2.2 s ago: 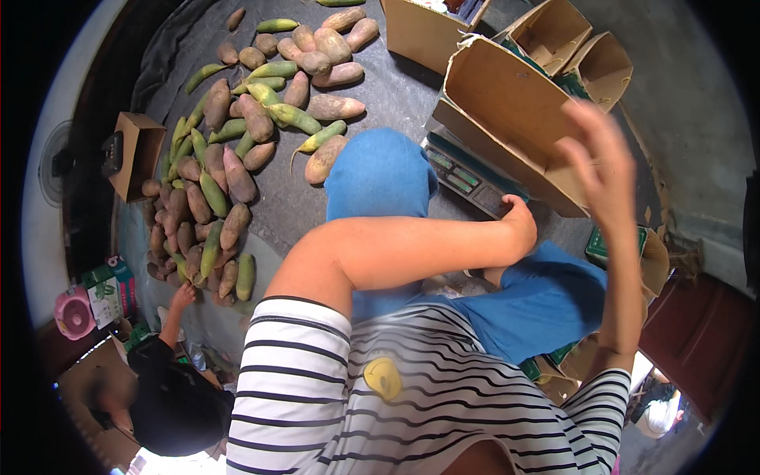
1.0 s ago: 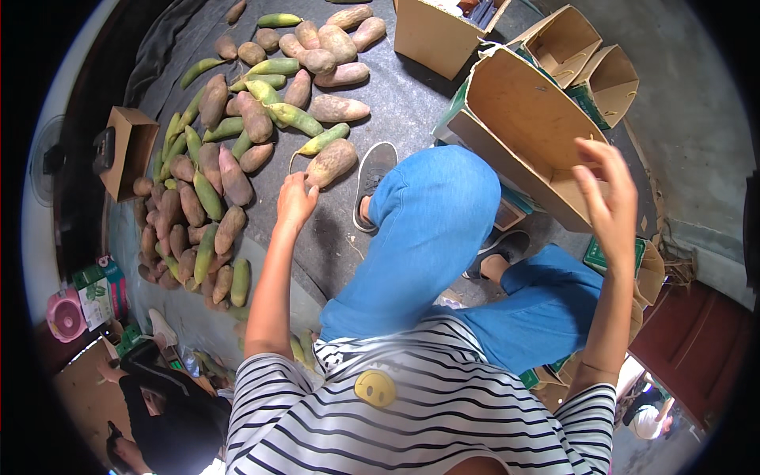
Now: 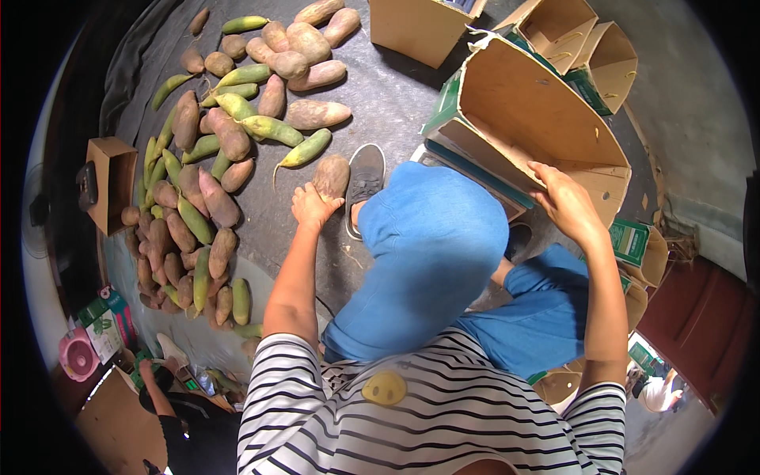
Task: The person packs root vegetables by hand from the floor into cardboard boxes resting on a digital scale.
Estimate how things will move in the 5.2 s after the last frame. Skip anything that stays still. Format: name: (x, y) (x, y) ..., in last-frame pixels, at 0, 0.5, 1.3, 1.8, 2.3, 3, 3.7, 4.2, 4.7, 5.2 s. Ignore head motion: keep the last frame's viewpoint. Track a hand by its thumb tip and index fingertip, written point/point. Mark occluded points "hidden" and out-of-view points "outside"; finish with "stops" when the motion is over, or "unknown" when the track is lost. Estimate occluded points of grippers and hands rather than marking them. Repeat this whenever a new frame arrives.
large open green-printed cardboard box: (531, 128) (538, 138) (546, 139) (548, 142) (548, 142) (534, 134) (533, 128) (541, 137) (528, 128) (528, 126)
thick brown root vegetable: (330, 179) (327, 174) (517, 83) (514, 143) (503, 155) (514, 137) stops
small green radish with a long root: (305, 148) (305, 148) (305, 148) (305, 148) (305, 148) (304, 149) (319, 163) (488, 110) (497, 159) (497, 159)
left hand: (340, 203)/(309, 187) (337, 187)/(328, 192) (502, 126)/(491, 57) (498, 147)/(519, 117) (561, 123)/(565, 92) (315, 184)/(301, 166) (327, 180)/(311, 177) (450, 139)/(451, 83) (332, 143)/(326, 117) (331, 151)/(327, 135)
right hand: (537, 193)/(536, 165) (538, 206)/(540, 194) (524, 190)/(518, 184) (510, 200)/(502, 185) (530, 203)/(526, 200) (540, 205)/(545, 196) (545, 209)/(547, 195) stops

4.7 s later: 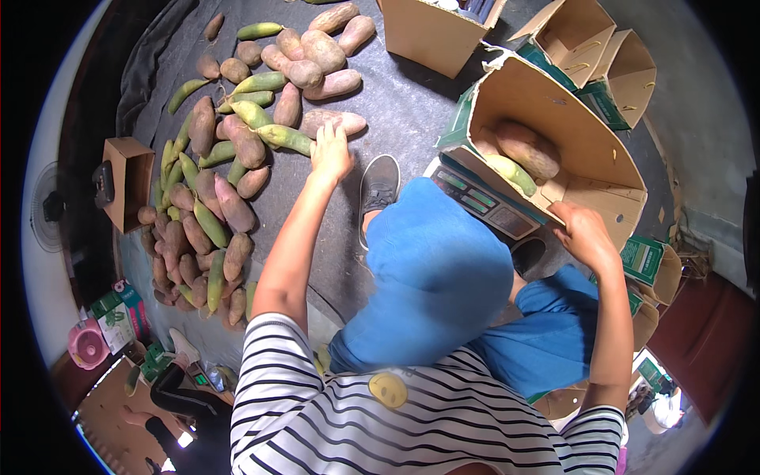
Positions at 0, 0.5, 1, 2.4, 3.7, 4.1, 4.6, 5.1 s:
thick pinkish root vegetable: (332, 123) (333, 138) (334, 134) (353, 107) (501, 156) stops
yellow-green radish: (286, 139) (286, 139) (286, 139) hidden (291, 148) (329, 216) (340, 138) (567, 191)
left hand: (347, 154)/(341, 127) (346, 161)/(343, 145) (344, 129)/(343, 120) (415, 155)/(391, 109) (259, 149)/(255, 149) (345, 236)/(340, 244) (352, 190)/(346, 211) (392, 188)/(383, 174)
right hand: (557, 231)/(555, 213) (560, 230)/(556, 212) (559, 230)/(556, 212) (547, 220)/(546, 212) (560, 232)/(554, 212) (558, 229)/(553, 210) (548, 222)/(549, 212) (550, 223)/(551, 211)

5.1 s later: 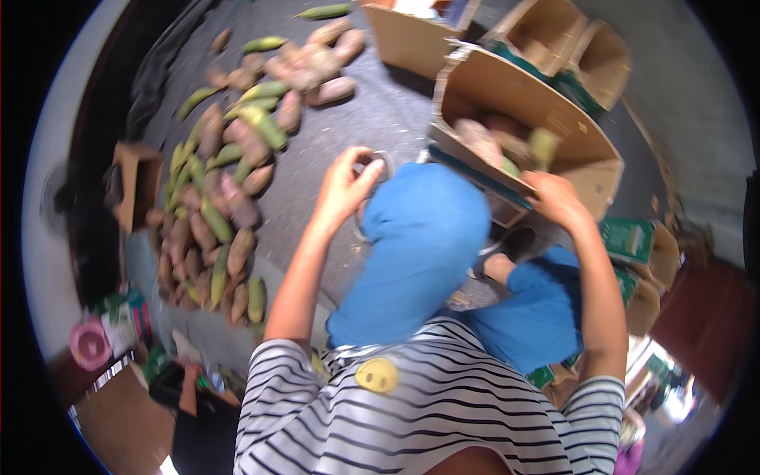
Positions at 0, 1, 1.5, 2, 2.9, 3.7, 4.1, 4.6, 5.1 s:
large open green-printed cardboard box: (525, 128) (506, 131) (507, 130) (507, 131) (501, 133) (510, 129) (527, 132) (530, 137) (511, 130)
pointed pink-purple root vegetable: (239, 202) (239, 198) (260, 195) (309, 198) (335, 197) stops
oblong brown root vegetable: (241, 252) (241, 252) (241, 252) (241, 252) (242, 248) (276, 262) (314, 225) (487, 107) (513, 141)
left hand: (380, 168)/(372, 158) (251, 208)/(229, 208) (273, 193)/(249, 198) (321, 212)/(301, 203) (257, 250)/(240, 242) (288, 268)/(269, 261) (326, 232)/(304, 218) (436, 129)/(420, 77) (326, 221)/(318, 220)
right hand: (530, 199)/(530, 187) (546, 203)/(538, 184) (548, 202)/(539, 181) (544, 200)/(536, 184) (547, 196)/(537, 179) (543, 200)/(538, 185) (533, 201)/(528, 184) (530, 199)/(528, 187) (538, 199)/(532, 185)

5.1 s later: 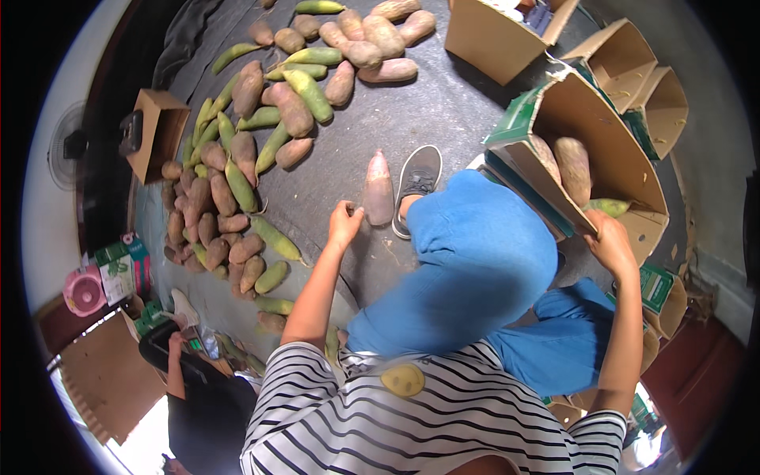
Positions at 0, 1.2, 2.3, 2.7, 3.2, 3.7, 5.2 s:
large open green-printed cardboard box: (578, 160) (573, 159) (591, 169) (592, 168) (579, 159) (571, 159) (593, 164)
large reddish-brown root vegetable: (291, 109) (337, 178) (550, 131) stops
long green radish: (275, 237) (275, 237) (275, 237) (275, 237) (275, 237) (275, 237) (495, 93)
left hand: (361, 207)/(352, 204) (344, 187)/(331, 188) (450, 101)/(444, 87) (369, 216)/(360, 198) (368, 210)/(347, 194) (345, 281)/(338, 283) (438, 192)/(459, 165)

